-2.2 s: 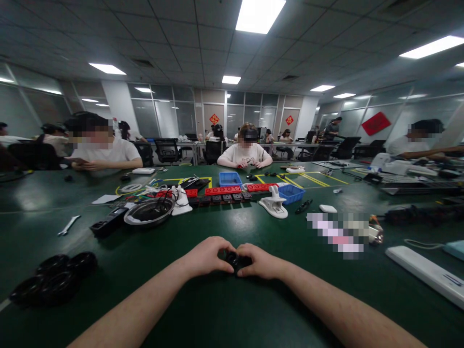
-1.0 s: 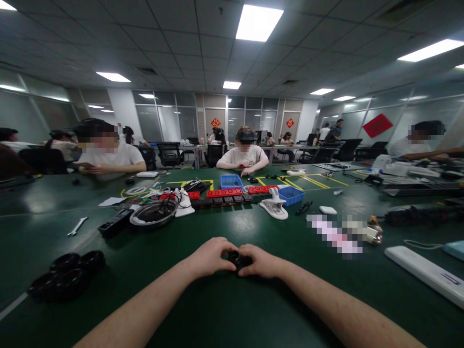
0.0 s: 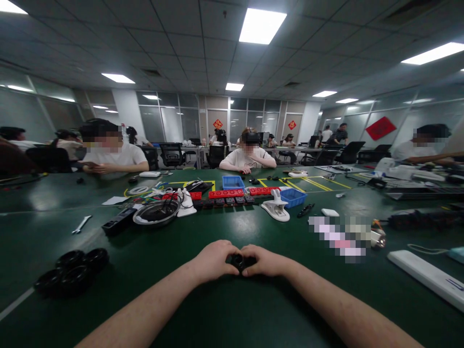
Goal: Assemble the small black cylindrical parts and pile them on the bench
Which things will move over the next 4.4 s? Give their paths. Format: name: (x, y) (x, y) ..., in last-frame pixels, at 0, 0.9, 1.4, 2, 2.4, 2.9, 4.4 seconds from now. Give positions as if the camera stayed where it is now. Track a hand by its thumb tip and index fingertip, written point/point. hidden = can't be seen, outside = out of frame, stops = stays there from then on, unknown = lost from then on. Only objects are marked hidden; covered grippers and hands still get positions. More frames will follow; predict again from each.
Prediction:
left hand: (239, 275)/(244, 258) (241, 266)/(235, 255) (238, 267)/(242, 247) (242, 265)/(234, 254) (238, 270)/(245, 254) (242, 267)/(236, 255) (241, 269)/(240, 255)
right hand: (243, 278)/(236, 265) (235, 276)/(238, 257) (241, 272)/(238, 262) (233, 275)/(242, 261) (243, 276)/(234, 260) (234, 275)/(243, 263) (235, 279)/(237, 255)

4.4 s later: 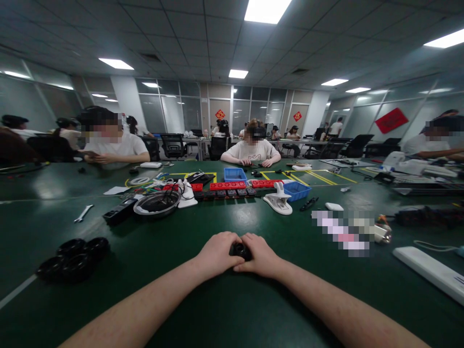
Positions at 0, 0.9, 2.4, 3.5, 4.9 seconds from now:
right hand: (236, 271)/(238, 248) (233, 269)/(243, 254) (242, 268)/(236, 256) (244, 269)/(234, 255) (238, 270)/(242, 258)

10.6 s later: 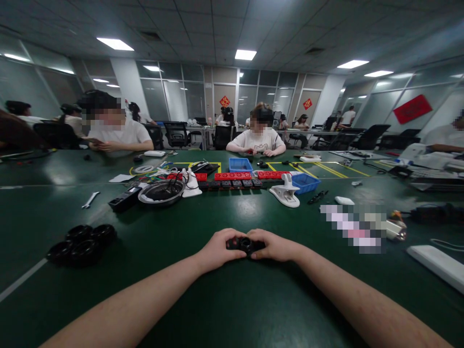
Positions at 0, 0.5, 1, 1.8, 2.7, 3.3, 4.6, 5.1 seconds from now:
right hand: (252, 259)/(244, 248) (242, 259)/(249, 246) (249, 260)/(244, 250) (239, 257)/(248, 244) (246, 262)/(250, 249) (251, 264)/(244, 250) (251, 259)/(248, 250) (241, 257)/(250, 247)

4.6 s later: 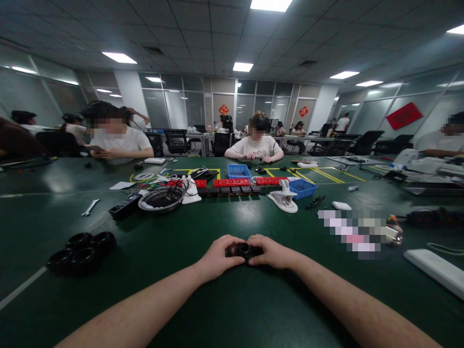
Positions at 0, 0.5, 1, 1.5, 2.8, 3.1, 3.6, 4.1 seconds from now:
right hand: (250, 265)/(246, 256) (240, 263)/(249, 253) (249, 265)/(245, 253) (241, 264)/(250, 253) (241, 266)/(249, 254) (242, 269)/(246, 248) (248, 264)/(245, 255) (238, 268)/(248, 252)

